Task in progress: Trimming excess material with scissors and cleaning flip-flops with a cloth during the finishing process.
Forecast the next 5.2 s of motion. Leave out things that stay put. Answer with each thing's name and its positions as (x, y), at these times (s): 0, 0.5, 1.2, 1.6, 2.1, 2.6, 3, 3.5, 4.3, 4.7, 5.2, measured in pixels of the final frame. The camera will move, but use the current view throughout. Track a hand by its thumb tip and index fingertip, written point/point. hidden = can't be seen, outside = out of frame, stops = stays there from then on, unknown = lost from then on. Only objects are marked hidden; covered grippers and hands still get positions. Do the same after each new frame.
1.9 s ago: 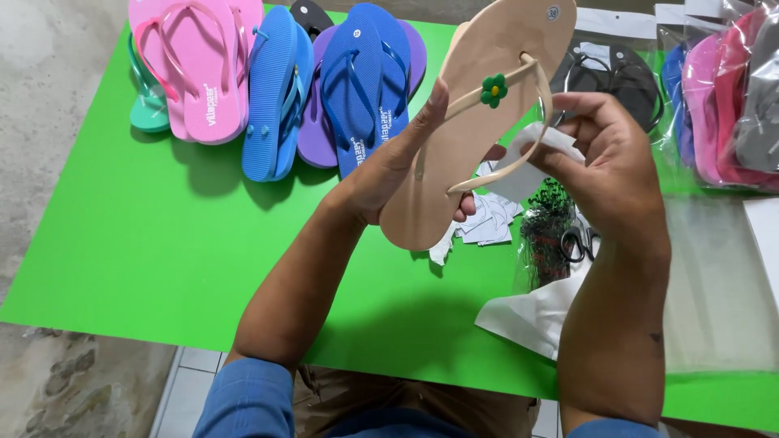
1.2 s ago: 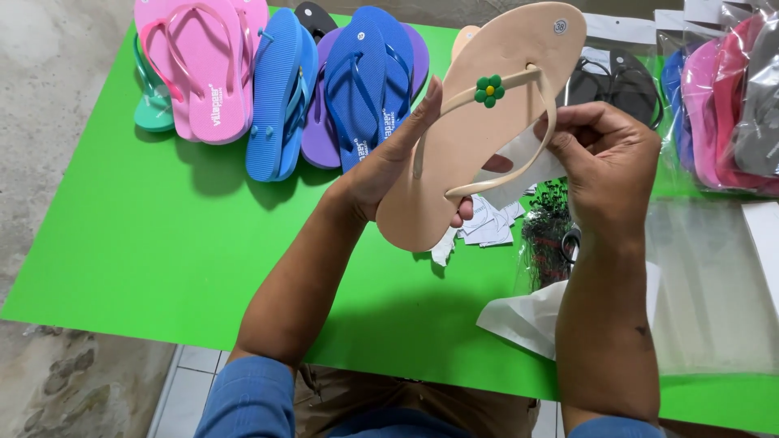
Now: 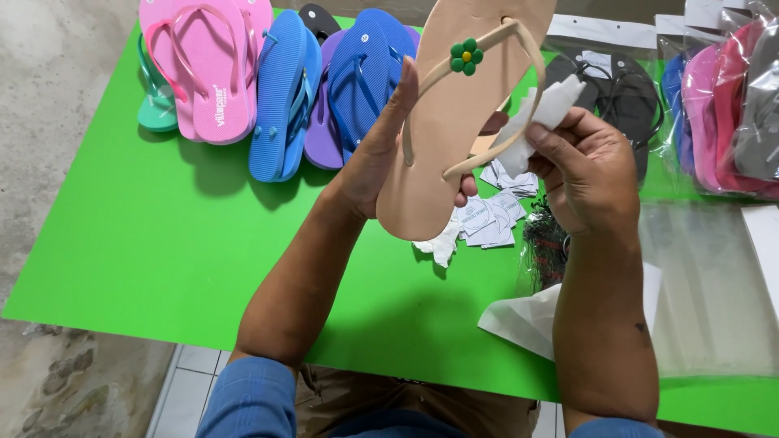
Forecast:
beige flip-flop with green flower: (460, 103) (476, 120) (483, 152) (469, 175) (464, 214) (476, 185) (466, 177) (460, 179) (449, 167) (416, 135) (394, 120)
folded white tissue: (536, 122) (575, 116) (595, 114) (545, 130) (545, 160) (563, 134) (591, 125) (562, 133) (471, 140) (426, 161) (449, 166)
left hand: (406, 71)/(505, 119) (436, 97)/(496, 123) (469, 133)/(495, 188) (481, 185)/(489, 117) (497, 152)/(528, 153) (485, 139)/(526, 144) (466, 125)/(507, 156) (456, 106)/(513, 148) (432, 91)/(489, 126) (371, 66)/(435, 89) (337, 67)/(393, 55)
right hand: (532, 130)/(536, 114) (528, 128)/(546, 111) (581, 111)/(599, 116) (521, 132)/(539, 131) (498, 164)/(535, 147) (536, 126)/(574, 128) (576, 109)/(606, 122) (548, 120)/(572, 129) (472, 154)/(476, 130) (430, 186)/(422, 162) (465, 174)/(445, 155)

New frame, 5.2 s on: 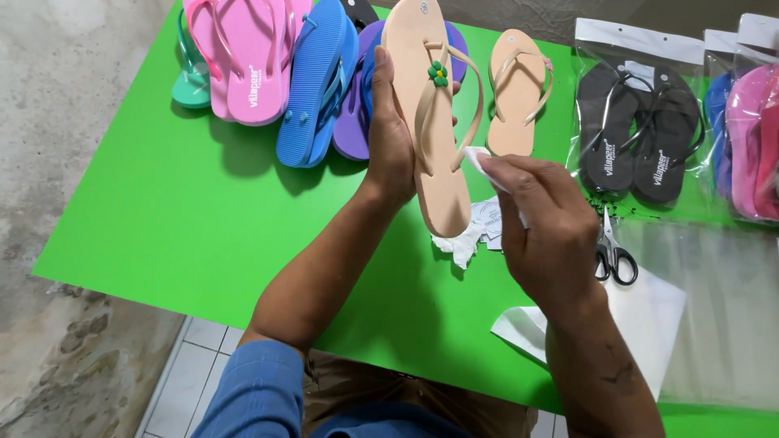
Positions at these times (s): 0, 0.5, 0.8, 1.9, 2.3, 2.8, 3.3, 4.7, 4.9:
beige flip-flop with green flower: (431, 116) (418, 108) (419, 105) (471, 133) (476, 133) (462, 132) (460, 133) (394, 268) (394, 268)
folded white tissue: (487, 167) (472, 164) (445, 232) (526, 195) (522, 197) (510, 204) hidden (679, 225) (699, 226)
left hand: (380, 56)/(436, 49) (352, 49)/(413, 35) (360, 43)/(439, 55) (471, 77)/(474, 102) (481, 90)/(481, 96) (466, 67)/(464, 80) (466, 60)/(459, 91) (394, 171)/(388, 154) (444, 158)/(445, 147)
right hand: (503, 176)/(484, 154) (490, 188)/(472, 167) (480, 242)/(451, 237) (519, 144)/(520, 146) (520, 141)/(522, 152) (473, 168)/(481, 168) (458, 183)/(468, 187) (745, 156)/(715, 184) (768, 156)/(741, 180)

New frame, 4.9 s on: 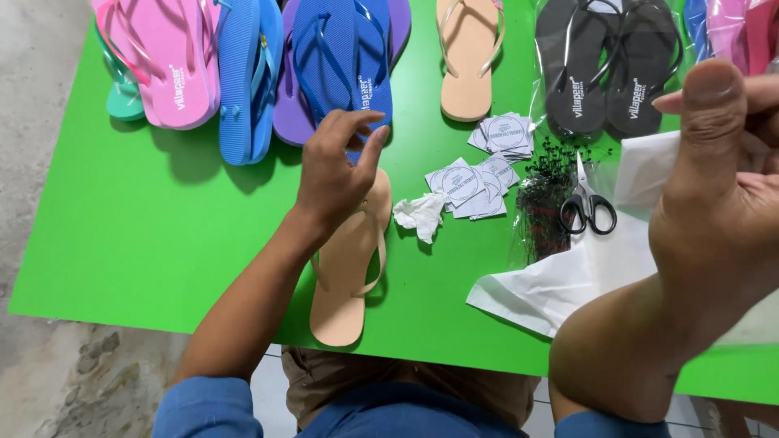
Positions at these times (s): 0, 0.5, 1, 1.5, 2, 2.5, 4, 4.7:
beige flip-flop with green flower: (348, 258) (348, 258) (348, 258) (369, 239) (292, 236) stops
beige flip-flop with pink flower: (469, 51) (469, 51) (497, 50) (501, 94) (470, 98) (431, 163) (399, 174) (416, 203)
folded white tissue: (648, 170) (707, 176) (656, 146) (543, 155) (506, 165) (467, 220) (536, 207) (536, 207)
left hand: (382, 132)/(382, 119) (457, 59)/(435, 54) (466, 49)/(457, 63) (403, 205)/(383, 163) (347, 163)/(350, 134) (433, 167)/(430, 140) (398, 162)/(401, 145) (429, 190)/(431, 156)
right hand: (713, 76)/(692, 109) outside/(752, 111) (689, 41)/(696, 83) (541, 78)/(552, 101) (512, 83)/(521, 107) (467, 173)/(474, 176) (569, 171)/(584, 179) (463, 187)/(455, 168)

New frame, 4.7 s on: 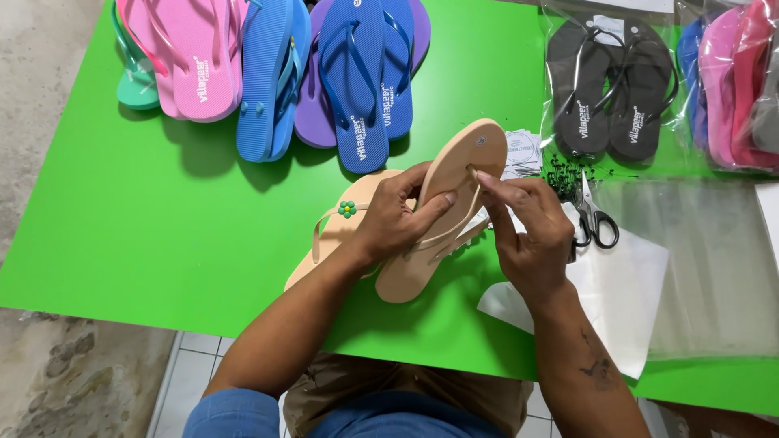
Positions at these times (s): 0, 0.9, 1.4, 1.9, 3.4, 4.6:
beige flip-flop with pink flower: (441, 209) (441, 213) (452, 220) (406, 171) (446, 252) (438, 264)
crumpled white tissue: (458, 229) (458, 229) (458, 229) (458, 229) (509, 193) (499, 207)
left hand: (452, 197)/(455, 164) (447, 183)/(449, 165) (460, 198)/(463, 176) (394, 130)/(381, 142) (466, 223)/(472, 209) (465, 236)/(464, 224)
right hand: (489, 196)/(484, 177) (484, 197)/(496, 176) (486, 188)/(496, 172) (460, 242)/(458, 197) (489, 192)/(498, 183) (482, 210)/(480, 196)

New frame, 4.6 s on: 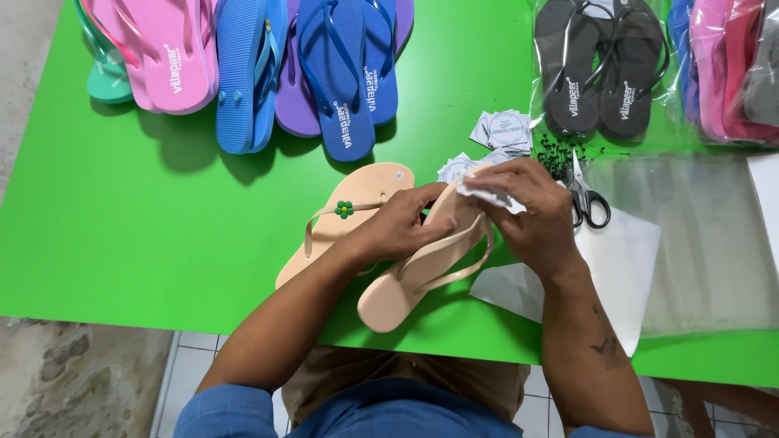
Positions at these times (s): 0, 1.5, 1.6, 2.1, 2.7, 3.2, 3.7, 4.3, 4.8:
beige flip-flop with pink flower: (428, 252) (449, 203) (444, 200) (440, 192) (440, 203) (427, 189) (417, 171) stops
crumpled white tissue: (487, 191) (522, 168) (522, 168) (530, 172) (519, 183) (494, 184) (461, 193) (469, 192) (473, 198)
left hand: (455, 222)/(453, 210) (456, 173)/(481, 166) (448, 175)/(472, 167) (423, 170)/(459, 168) (433, 176)/(468, 172) (399, 150)/(448, 162) (376, 155)/(411, 140) (393, 156)/(428, 138) (374, 147)/(416, 145)
right hand: (471, 194)/(468, 180) (505, 170)/(509, 156) (506, 172)/(509, 156) (511, 164)/(522, 159) (506, 168)/(494, 188) (481, 182)/(488, 181) (453, 193)/(456, 183) (457, 189)/(458, 181) (463, 185)/(461, 190)

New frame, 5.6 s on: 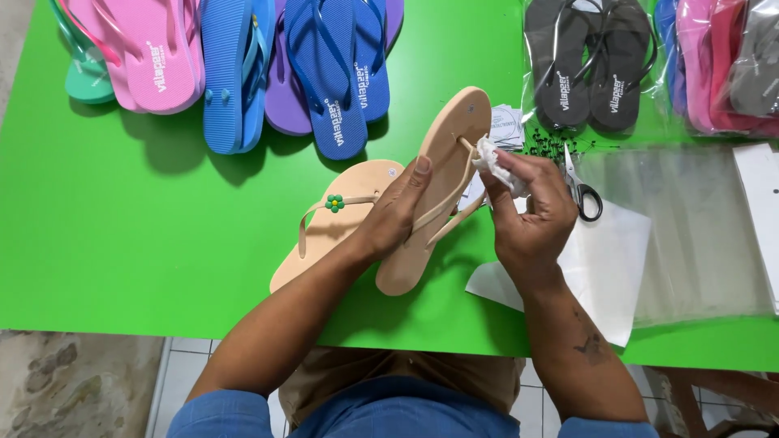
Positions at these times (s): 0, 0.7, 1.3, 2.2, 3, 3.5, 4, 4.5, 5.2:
beige flip-flop with pink flower: (436, 191) (436, 191) (435, 188) (442, 171) (427, 170) (446, 192) (447, 196) (434, 178) (443, 206)
crumpled white tissue: (498, 165) (448, 206) (426, 226) (475, 182) (435, 224) (488, 185) (488, 182) (458, 199) (534, 160)
left hand: (433, 169)/(456, 153) (426, 170)/(445, 159) (433, 162)/(448, 140) (422, 164)/(434, 124) (416, 160)/(434, 124) (451, 181)/(474, 148) (447, 176)/(466, 148) (420, 164)/(448, 145) (445, 171)/(474, 167)
right hand: (485, 170)/(499, 153) (447, 209)/(444, 192) (423, 224)/(419, 214) (481, 189)/(476, 165) (429, 235)/(429, 226) (486, 188)/(492, 173) (489, 185)/(493, 168) (453, 201)/(459, 193) (527, 161)/(539, 155)

